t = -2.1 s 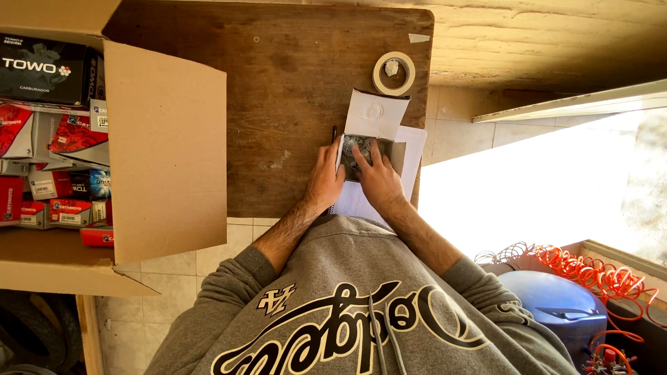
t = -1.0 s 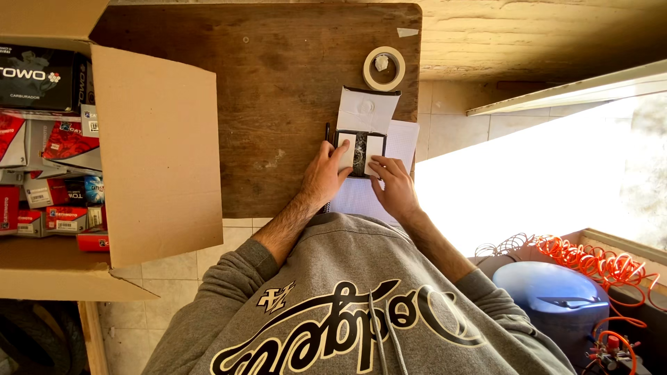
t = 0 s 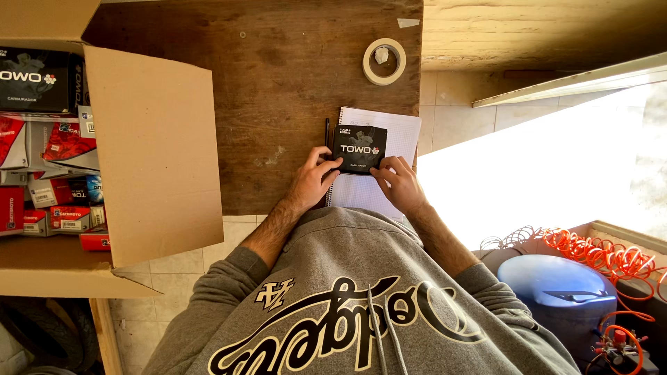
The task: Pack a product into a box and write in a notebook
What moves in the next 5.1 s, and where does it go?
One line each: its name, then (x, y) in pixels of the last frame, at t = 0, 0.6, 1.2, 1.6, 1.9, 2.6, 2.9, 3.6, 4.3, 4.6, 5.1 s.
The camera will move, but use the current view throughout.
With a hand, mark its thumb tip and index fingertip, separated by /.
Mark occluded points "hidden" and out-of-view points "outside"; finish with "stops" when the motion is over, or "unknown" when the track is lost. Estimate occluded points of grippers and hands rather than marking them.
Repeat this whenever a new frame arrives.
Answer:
black TOWO carburetor box: (359, 149) (346, 152) (345, 169) (336, 208) (292, 241) outside outside outside outside outside outside
left hand: (336, 174)/(342, 160) (332, 153)/(324, 137) (317, 153)/(324, 142) (328, 255)/(305, 173) (304, 278)/(251, 228) outside outside outside outside outside outside
right hand: (375, 172)/(372, 172) (380, 176)/(376, 152) (330, 223)/(370, 145) (366, 204)/(362, 168) (330, 223)/(314, 190) (160, 350)/(149, 323) outside outside outside outside outside

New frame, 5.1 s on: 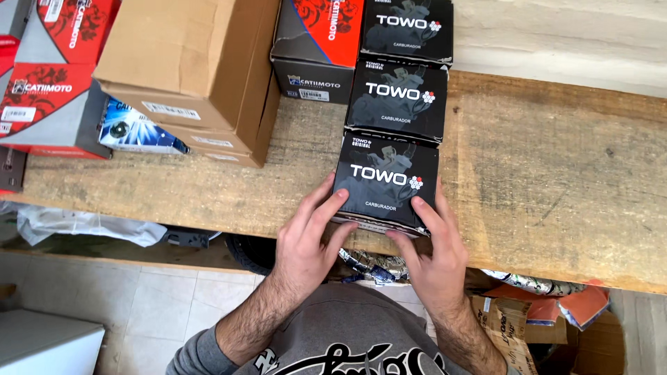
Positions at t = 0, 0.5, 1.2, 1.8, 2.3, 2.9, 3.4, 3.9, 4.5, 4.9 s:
left hand: (356, 220)/(342, 191) (333, 271)/(324, 271) outside outside outside outside outside outside outside outside
right hand: (390, 231)/(417, 201) (394, 235)/(462, 211) outside outside outside outside outside outside outside outside

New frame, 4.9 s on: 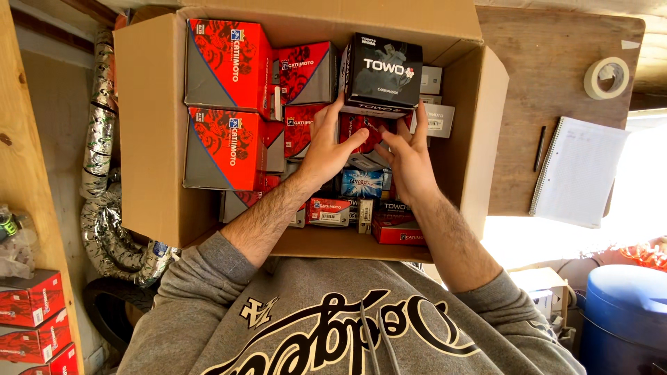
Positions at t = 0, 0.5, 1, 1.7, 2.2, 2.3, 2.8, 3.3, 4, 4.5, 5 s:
black TOWO carburetor box: (381, 73) (373, 135) (364, 175) (433, 237) (561, 297) (568, 297) (535, 222) (521, 182) (505, 171) (509, 164) (508, 169)
black pen: (540, 148) (540, 148) (540, 148) (540, 148) (540, 148) (540, 148) (540, 148) (540, 148) (540, 148) (525, 142) (612, 156)
bubble wrap bag: hidden hidden hidden hidden (601, 305) (610, 309) (564, 231) (541, 185) (528, 172) (531, 167) (531, 167)
left hand: (367, 133)/(342, 94) (363, 203)/(340, 170) (347, 218)/(328, 180) (406, 296)/(392, 236) (611, 329)/(582, 255) (614, 317)/(594, 254) (549, 251)/(541, 188) (511, 196)/(519, 153) (508, 163)/(512, 149) (518, 158)/(518, 144) (587, 194)/(588, 181)
right hand: (386, 129)/(425, 101) (383, 191)/(412, 152) (377, 219)/(408, 177) (460, 284)/(502, 242) (574, 352)/(632, 307) (579, 350)/(638, 309) (568, 252)/(590, 211) (573, 197)/(576, 164) (550, 176)/(551, 162) (516, 157)/(527, 158) (597, 155)/(603, 155)

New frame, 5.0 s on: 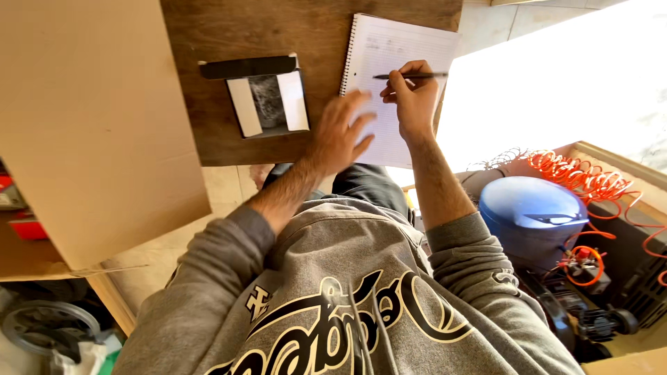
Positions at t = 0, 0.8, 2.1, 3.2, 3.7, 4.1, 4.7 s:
black pen: (411, 75) (395, 72) (397, 75) (398, 77) (401, 77) (412, 80) (408, 80)
left hand: (373, 132)/(372, 115) (364, 122)/(366, 71) stops
right hand: (394, 74)/(400, 74) (378, 60)/(389, 65) (381, 61)/(392, 70) (384, 62)/(394, 72) (387, 64)/(397, 72) (397, 65)/(408, 73) (396, 65)/(406, 75)

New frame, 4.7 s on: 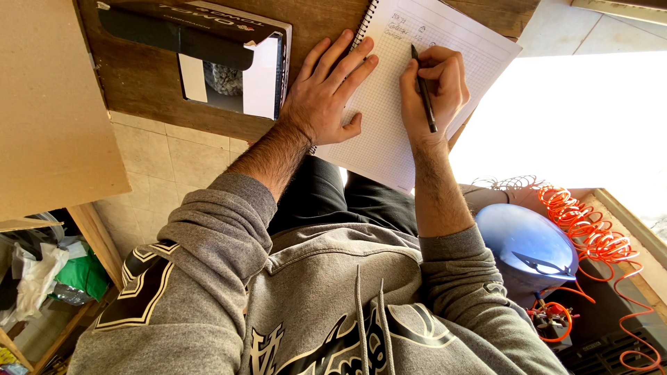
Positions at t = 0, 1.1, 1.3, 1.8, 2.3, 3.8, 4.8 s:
black TOWO carburetor box: (229, 65) (229, 65) (229, 65) (229, 65) (229, 65) (237, 60) (252, 54)
black pen: (423, 89) (437, 93) (437, 95) (439, 96) (440, 54) (313, 28) (313, 28)
bubble wrap bag: (223, 78) (223, 78) (223, 78) (223, 78) (223, 78) (223, 78) (232, 54)
metal carburetor with black hose: hidden hidden hidden hidden hidden (230, 64) (240, 51)
left hand: (357, 115)/(376, 58) (356, 113)/(376, 56) (356, 114)/(376, 56) (357, 114)/(376, 56) (357, 112)/(377, 54) (204, 76)/(162, 4) (221, 110)/outside
right hand: (415, 61)/(424, 81) (431, 67)/(440, 86) (433, 68)/(440, 86) (433, 69)/(440, 87) (422, 77)/(451, 62) (269, 88)/(267, 49) (256, 92)/(251, 31)

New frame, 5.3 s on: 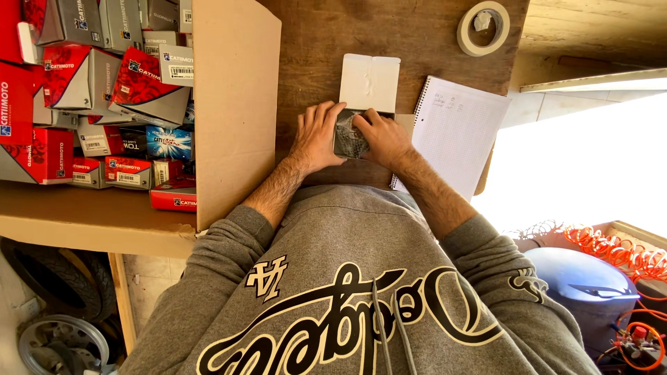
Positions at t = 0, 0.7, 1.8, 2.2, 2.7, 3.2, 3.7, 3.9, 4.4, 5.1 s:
bubble wrap bag: (352, 133) (382, 147) (470, 167) (472, 176) (473, 194) (483, 191) (453, 156) stops
metal carburetor with black hose: (352, 133) (372, 142) (423, 163) (434, 170) (448, 178) (465, 181) (517, 160) (543, 155) (494, 186) (487, 187)
left hand: (341, 161)/(345, 105) (364, 135)/(361, 120) (411, 138)/(418, 135) (427, 143)/(433, 138) (436, 150)/(444, 145) (452, 171)/(443, 159) (406, 145)/(403, 140) (401, 145)/(400, 139) (505, 213)/(510, 155) (507, 220)/(497, 157)
right hand: (367, 157)/(358, 124) (388, 180)/(402, 151) (527, 174)/(527, 164) (499, 190)/(498, 189) (465, 202)/(462, 176) (446, 194)/(455, 159) (520, 168)/(526, 157) (563, 167)/(551, 154) (509, 171)/(497, 158) (502, 188)/(491, 159)

